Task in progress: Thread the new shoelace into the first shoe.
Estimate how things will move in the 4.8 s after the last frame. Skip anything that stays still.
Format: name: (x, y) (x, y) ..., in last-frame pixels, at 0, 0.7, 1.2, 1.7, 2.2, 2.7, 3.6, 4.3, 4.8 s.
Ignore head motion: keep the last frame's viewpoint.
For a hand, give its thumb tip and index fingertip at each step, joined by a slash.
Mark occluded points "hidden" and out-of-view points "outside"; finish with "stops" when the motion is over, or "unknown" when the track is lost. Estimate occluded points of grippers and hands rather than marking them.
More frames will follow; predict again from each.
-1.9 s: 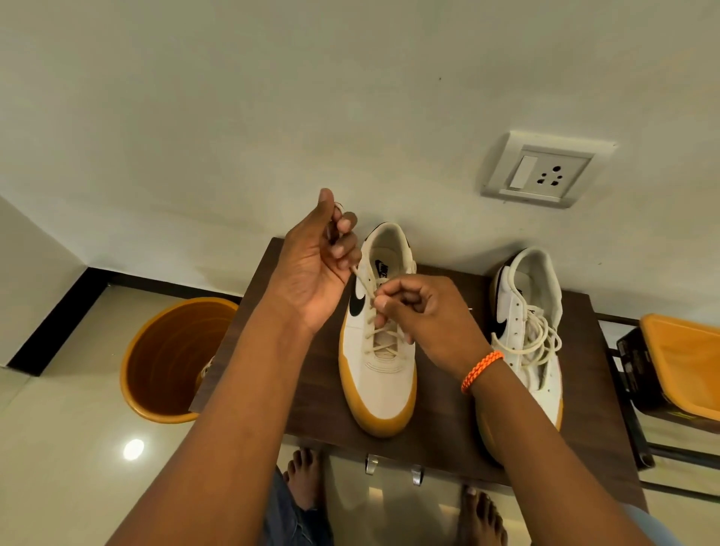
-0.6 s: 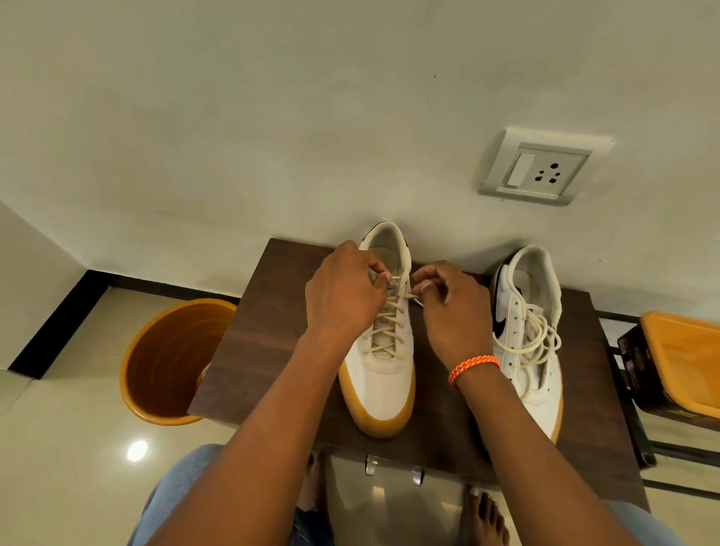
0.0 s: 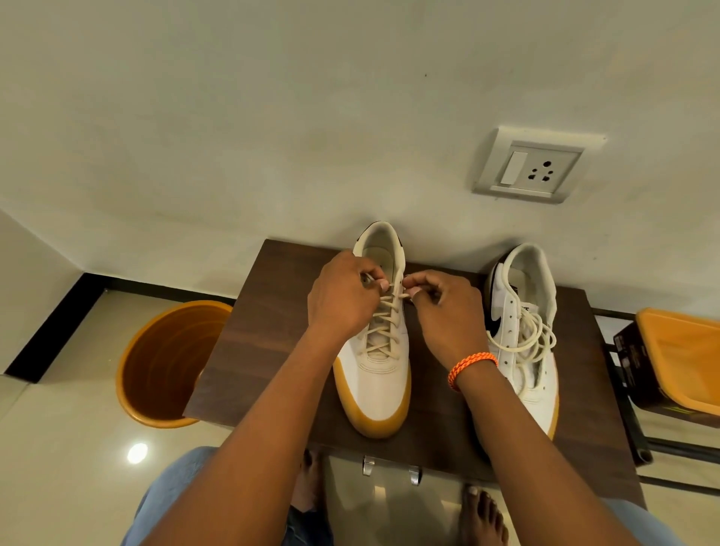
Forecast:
left hand: (384, 278)/(385, 280) (387, 276)/(392, 279) (409, 290)/(398, 277) (405, 294)/(395, 286) (409, 295)/(400, 281) (410, 296)/(401, 280) (383, 263)/(388, 272) (371, 252)/(384, 249) (362, 251)/(380, 238)
right hand: (417, 286)/(402, 280) (408, 285)/(402, 282) (415, 276)/(412, 278) (411, 280)/(405, 276) (461, 249)/(455, 254) (447, 255)/(443, 259) (404, 315)/(412, 321) (460, 277)/(453, 289) (394, 270)/(385, 264)

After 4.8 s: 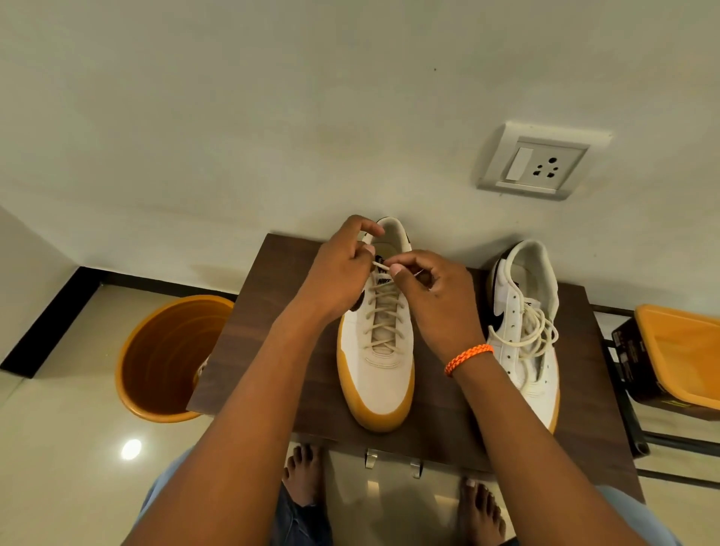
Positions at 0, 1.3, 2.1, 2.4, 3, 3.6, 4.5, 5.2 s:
left hand: (365, 245)/(384, 232) (372, 280)/(363, 278) (350, 247)/(354, 252) (337, 226)/(333, 230) (346, 235)/(346, 242) (369, 254)/(366, 254) (315, 223)/(324, 226) (342, 235)/(347, 238)
right hand: (397, 265)/(389, 259) (385, 278)/(382, 271) (382, 278)/(384, 273) (390, 280)/(391, 275) (379, 281)/(389, 279) (368, 299)/(385, 278) (374, 299)/(384, 272) (388, 292)/(383, 274)

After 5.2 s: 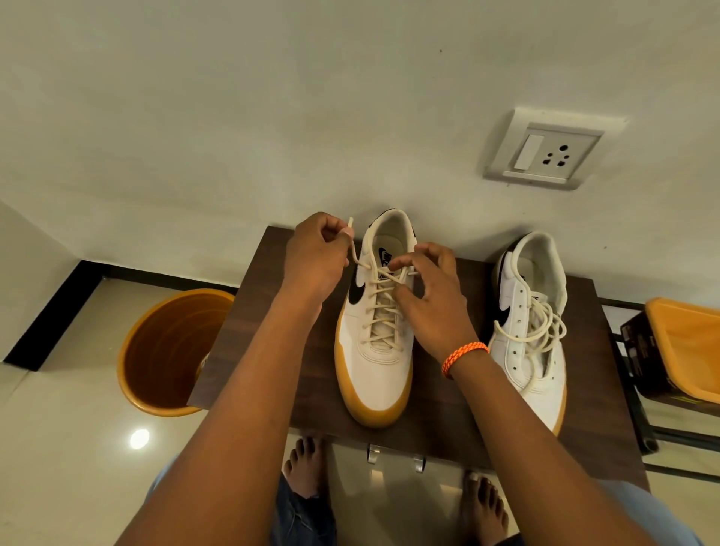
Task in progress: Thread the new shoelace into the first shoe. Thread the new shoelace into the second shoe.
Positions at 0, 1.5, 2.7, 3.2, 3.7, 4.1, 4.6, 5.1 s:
cream shoelace: (384, 296) (392, 283) (393, 272) (393, 275) (390, 276) (390, 283) (384, 304) (384, 300)
left hand: (344, 228)/(350, 231) (401, 194)/(405, 196) (416, 161)/(415, 155) (409, 175)/(422, 169) (430, 210)/(435, 219) (397, 229)/(396, 233) (385, 255)/(376, 247) (376, 238)/(378, 257)
right hand: (392, 287)/(388, 267) (441, 235)/(421, 248) (430, 176)/(453, 158) (437, 174)/(449, 149) (434, 163)/(426, 153) (425, 199)/(415, 193) (402, 236)/(400, 233) (407, 278)/(412, 253)

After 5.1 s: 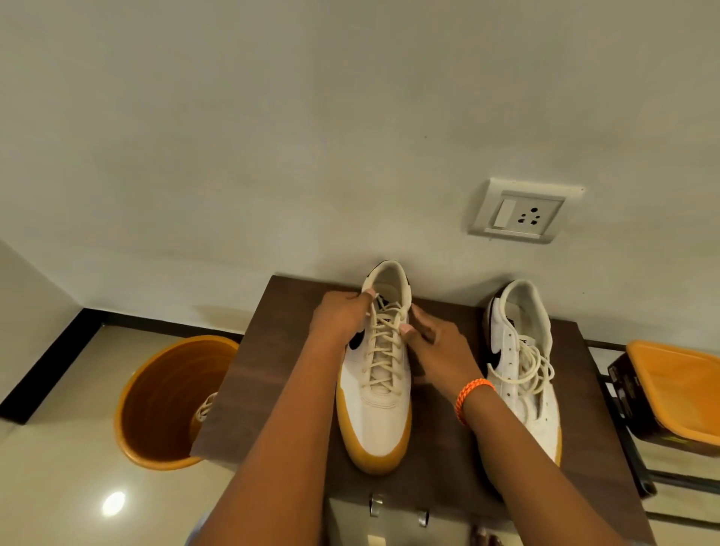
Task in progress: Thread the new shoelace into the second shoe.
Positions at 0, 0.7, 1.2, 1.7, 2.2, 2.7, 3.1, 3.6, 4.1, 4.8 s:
white sneaker with tan sole: (377, 368) (324, 356) (320, 351) stops
cream shoelace: (382, 346) (327, 330) (316, 329) stops
white sneaker with tan sole: (524, 383) (524, 383) (524, 383) (516, 389) (485, 385) stops
cream shoelace: (532, 368) (532, 368) (532, 368) (532, 368) (492, 368) (512, 365) (557, 399) (566, 404) (515, 365) (545, 421)
left hand: (374, 288)/(376, 305) (305, 268)/(305, 270) (472, 357)/(480, 355) (505, 352)/(495, 318) (438, 352)/(453, 338) (462, 386)/(472, 380) (473, 346)/(477, 361) (493, 341)/(504, 349) (487, 341)/(498, 305) (487, 354)/(487, 315)
right hand: (403, 324)/(406, 301) (354, 309)/(363, 293) (545, 379)/(537, 368) (516, 369)/(525, 344) (472, 375)/(488, 326) (523, 355)/(519, 349) (550, 398)/(552, 372) (553, 346)/(540, 345) (497, 362)/(484, 328) (493, 364)/(491, 356)

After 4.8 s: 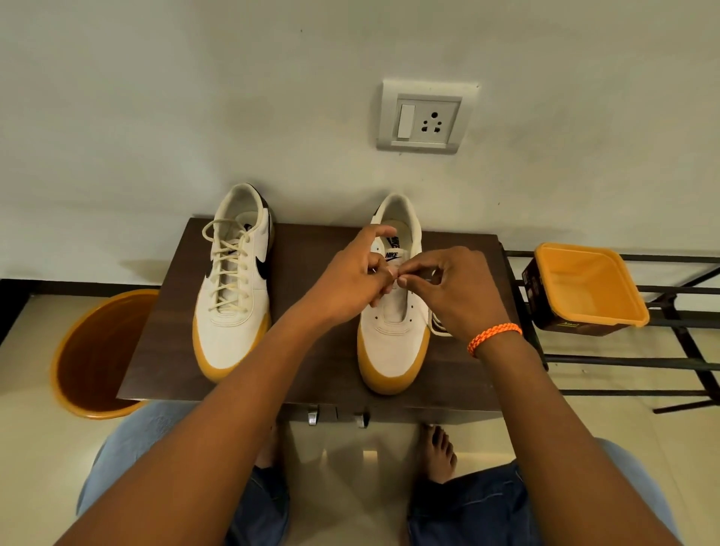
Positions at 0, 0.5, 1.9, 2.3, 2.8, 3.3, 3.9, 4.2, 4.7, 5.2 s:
cream shoelace: (432, 315) (437, 352) (433, 349) (436, 348) (395, 305) (389, 309) (398, 311) (398, 311) (397, 310) (362, 304)
left hand: (394, 267)/(396, 230) (371, 325)/(365, 313) (371, 322)/(364, 323) (377, 317)/(371, 324) (392, 301)/(365, 301) (371, 251)/(370, 257) (383, 307)/(376, 311) (387, 318)/(370, 309) (388, 314)/(376, 311) (361, 229)/(364, 238)
right hand: (399, 275)/(398, 269) (392, 308)/(392, 302) (390, 310)/(385, 308) (391, 308)/(382, 307) (399, 319)/(390, 309) (398, 325)/(397, 309) stops

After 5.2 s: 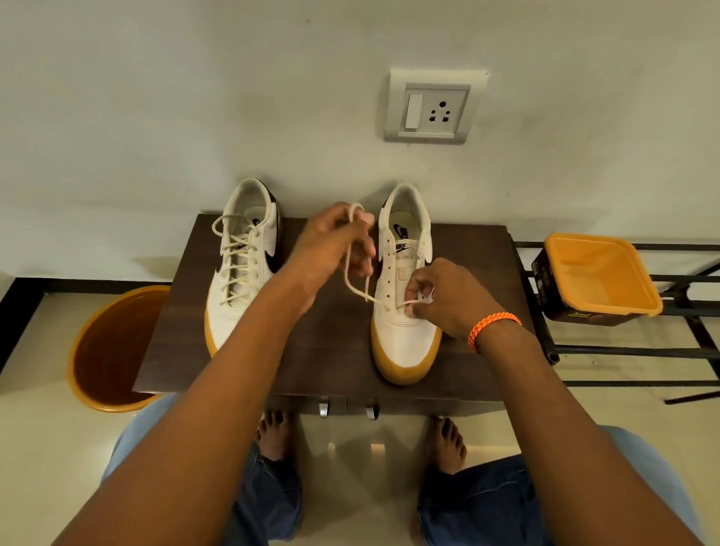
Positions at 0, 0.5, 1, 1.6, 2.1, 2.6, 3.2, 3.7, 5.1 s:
cream shoelace: (371, 296) (371, 279) (453, 306) (479, 276) (413, 274) (381, 314) (364, 300) (374, 337) (366, 348)
left hand: (370, 221)/(372, 230) (379, 237)/(382, 246) (397, 253)/(408, 246) (429, 260)/(438, 267) (375, 198)/(385, 202) (415, 226)/(419, 261) (380, 213)/(391, 204) (418, 262)/(420, 260) (413, 304)/(415, 299)
right hand: (404, 313)/(408, 302) (405, 313)/(408, 301) (437, 280)/(427, 284) (485, 213)/(481, 238) (528, 223)/(504, 218) (447, 237)/(449, 234) (397, 286)/(401, 291) (439, 271)/(433, 265) (428, 336)/(429, 302)

